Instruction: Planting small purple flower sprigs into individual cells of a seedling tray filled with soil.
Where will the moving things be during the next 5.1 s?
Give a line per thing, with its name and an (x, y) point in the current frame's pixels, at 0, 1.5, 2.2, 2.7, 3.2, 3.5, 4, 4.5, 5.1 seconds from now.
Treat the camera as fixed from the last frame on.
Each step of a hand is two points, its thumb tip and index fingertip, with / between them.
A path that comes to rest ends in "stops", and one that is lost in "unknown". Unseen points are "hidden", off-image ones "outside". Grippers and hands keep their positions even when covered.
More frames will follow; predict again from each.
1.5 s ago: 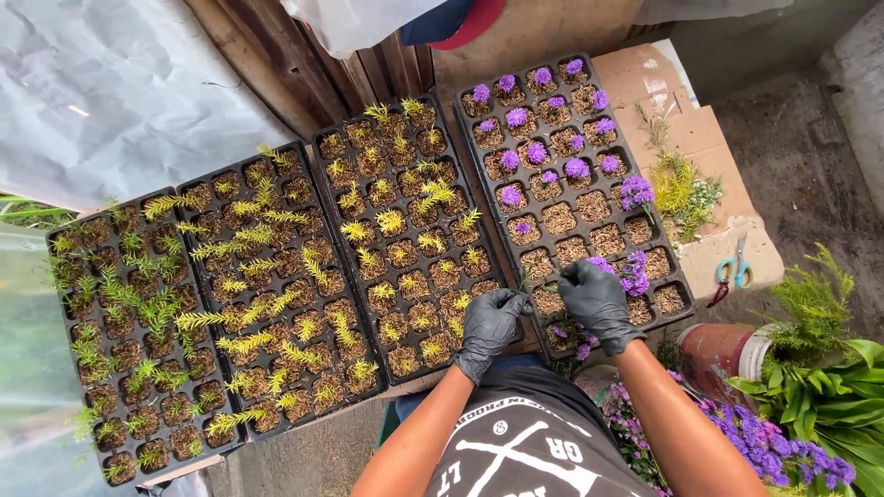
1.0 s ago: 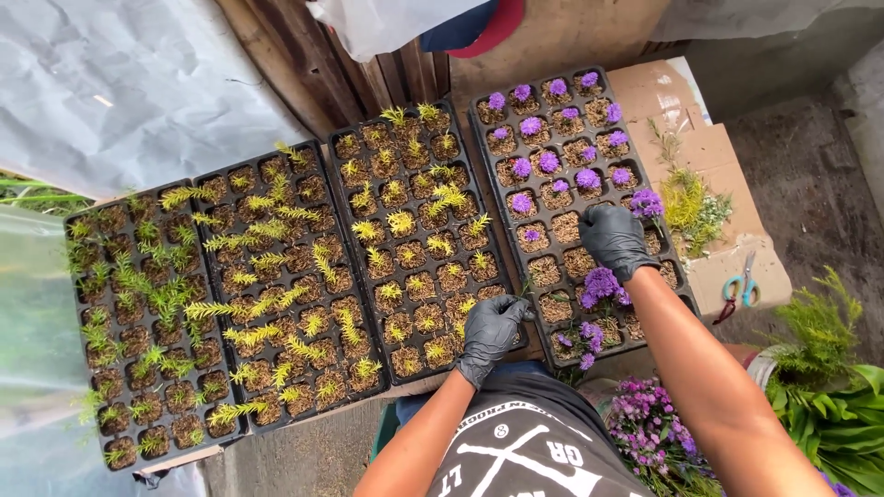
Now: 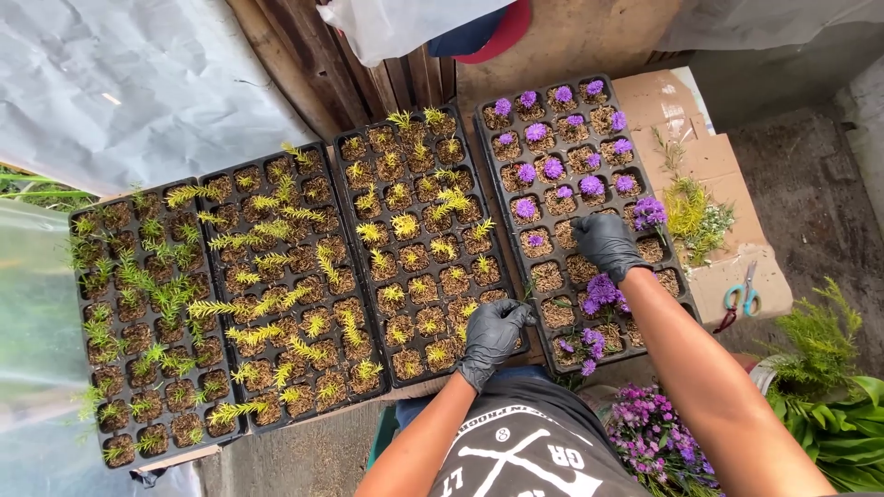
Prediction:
small green budded sprig: (529, 291) (530, 291) (531, 290) (537, 290) (534, 289) (539, 290) (546, 290) (603, 219) (571, 230)
right hand: (574, 233)/(572, 226) (575, 236)/(572, 236) (583, 232)/(580, 226) (566, 283)/(565, 282) (531, 304)/(532, 294) (536, 302)/(539, 296) (530, 299)/(532, 293) (583, 229)/(593, 225) (566, 242)/(573, 232)

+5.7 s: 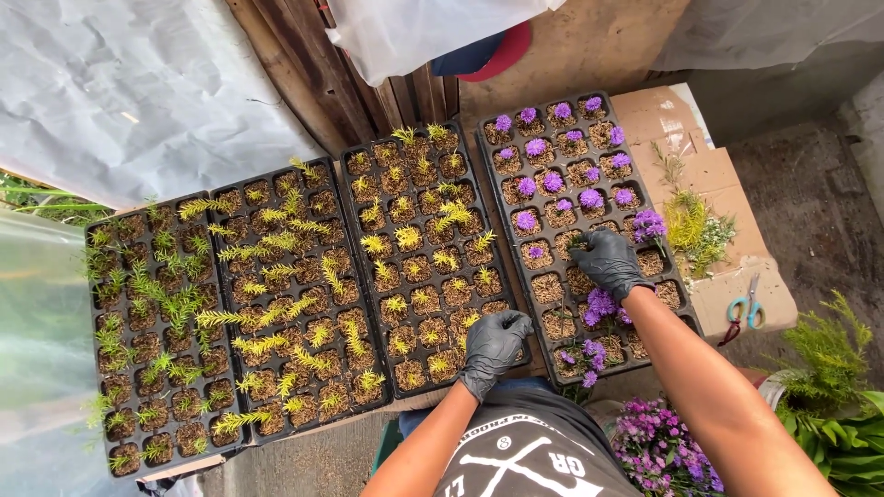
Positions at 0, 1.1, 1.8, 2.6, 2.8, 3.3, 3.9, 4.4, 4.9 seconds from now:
left hand: (527, 320)/(525, 322) (527, 320)/(527, 321) (537, 328)/(535, 327) (530, 328)/(530, 329) (531, 328)/(530, 327) (530, 327)/(530, 328) (530, 326)/(529, 327) (529, 326)/(530, 327) (565, 326)/(570, 299)
right hand: (568, 255)/(578, 243) (581, 256)/(585, 246) (551, 300)/(560, 301) (609, 233)/(611, 230) (603, 243)/(602, 239) (607, 245)/(607, 246) (613, 239)/(615, 240) (624, 236)/(625, 233) (583, 322)/(576, 315)

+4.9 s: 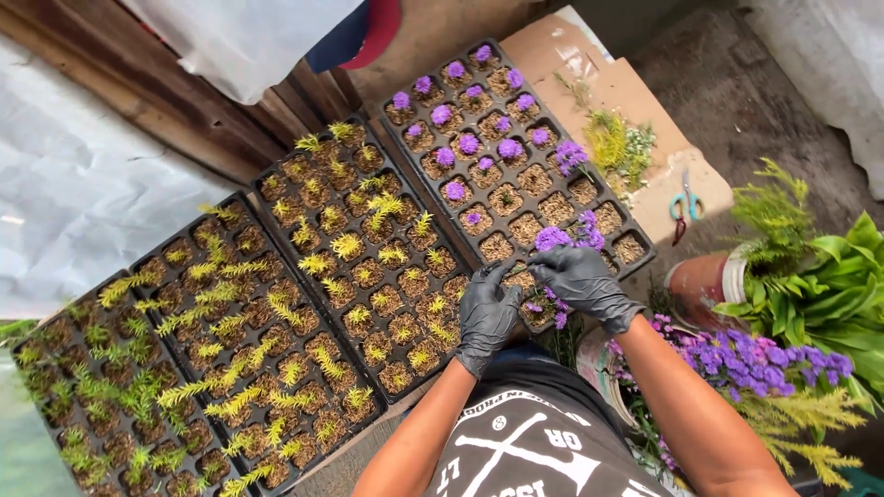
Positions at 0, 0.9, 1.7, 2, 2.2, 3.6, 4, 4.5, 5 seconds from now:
single purple flower sprig: (533, 308) (533, 308) (501, 264) (496, 266) (499, 266) (504, 269) (507, 263) (495, 268) (494, 272)
left hand: (517, 282)/(515, 255) (488, 278)/(496, 282) (485, 267)/(489, 266) (481, 267)/(484, 262) (486, 266)/(486, 262) (498, 268)/(492, 268) (495, 265)/(491, 264) (509, 278)/(495, 274) (506, 283)/(488, 293)
right hand: (535, 273)/(527, 268) (532, 277)/(538, 280) (522, 268)/(519, 260) (513, 275)/(509, 271) (512, 277)/(509, 272) (515, 285)/(510, 280) (518, 286)/(515, 278) (507, 292)/(506, 290) (499, 281)/(488, 260)

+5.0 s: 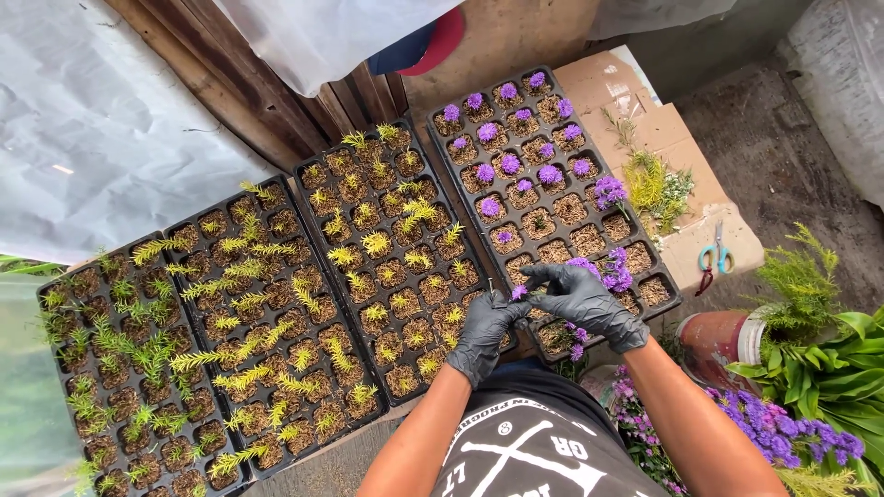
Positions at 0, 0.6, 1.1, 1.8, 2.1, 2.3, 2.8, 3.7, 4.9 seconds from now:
single purple flower sprig: (521, 293) (556, 255) (578, 195) (569, 200) (572, 203) stops
branched purple flower stem: (610, 192) (610, 192) (610, 192) (610, 192) (610, 192) (610, 192) (610, 192) (610, 192) (579, 231)
right hand: (524, 302)/(516, 280) (547, 258)/(547, 243) (579, 195)/(578, 186) (566, 206)/(568, 196) (570, 202)/(573, 192) (568, 212)/(570, 199) (578, 216)/(571, 204) (584, 218)/(584, 193) (587, 255)/(585, 264)

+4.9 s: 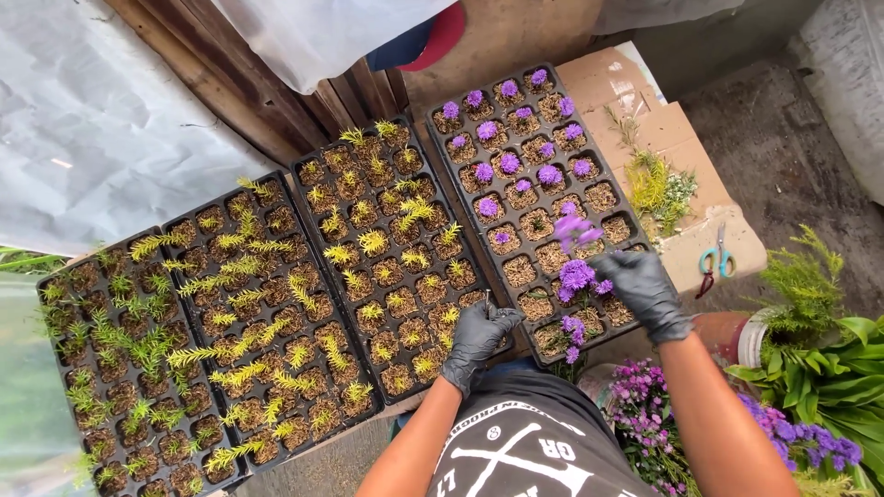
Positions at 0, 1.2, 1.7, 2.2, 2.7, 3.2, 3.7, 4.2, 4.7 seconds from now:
branched purple flower stem: (577, 233) (522, 271) stops
left hand: (520, 316)/(500, 323) (527, 315)/(534, 324) (528, 331)/(522, 323) (523, 333)/(516, 322) (527, 331)/(520, 321) (528, 329)/(523, 319) (531, 330)/(526, 321) (527, 317)/(521, 310) (525, 313)/(524, 305)
right hand: (585, 257)/(583, 266) (512, 310)/(508, 302) (625, 203)/(624, 199) (608, 195)/(606, 190) (600, 194)/(598, 189) (593, 203)/(591, 200) (593, 198)/(588, 195) (635, 204)/(632, 197) (520, 303)/(512, 293)

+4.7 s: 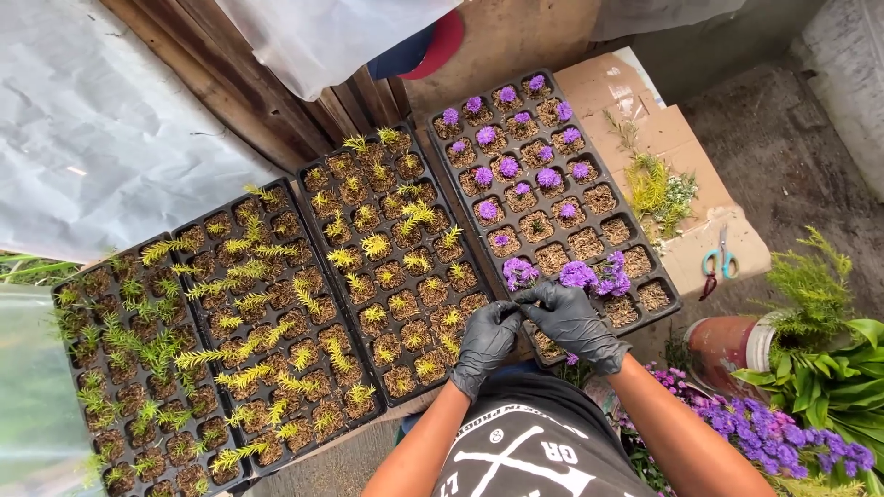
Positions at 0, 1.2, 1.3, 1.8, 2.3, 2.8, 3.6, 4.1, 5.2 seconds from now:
branched purple flower stem: (519, 275) (534, 299) (533, 298) (532, 297) (534, 305) stops
left hand: (524, 317)/(523, 309) (522, 309)/(525, 311) (530, 314)/(530, 312) (533, 313)/(536, 303) (512, 308)/(512, 303) (516, 307)/(515, 301) (531, 302)/(536, 301) (526, 300)/(532, 299) (506, 305)/(510, 305)
right hand: (518, 307)/(510, 297) (550, 313)/(549, 302) (535, 315)/(530, 300) (544, 300)/(542, 293) (612, 195)/(613, 191) (633, 190)/(633, 188) (566, 313)/(565, 305) (576, 348)/(579, 341) (612, 208)/(618, 205)

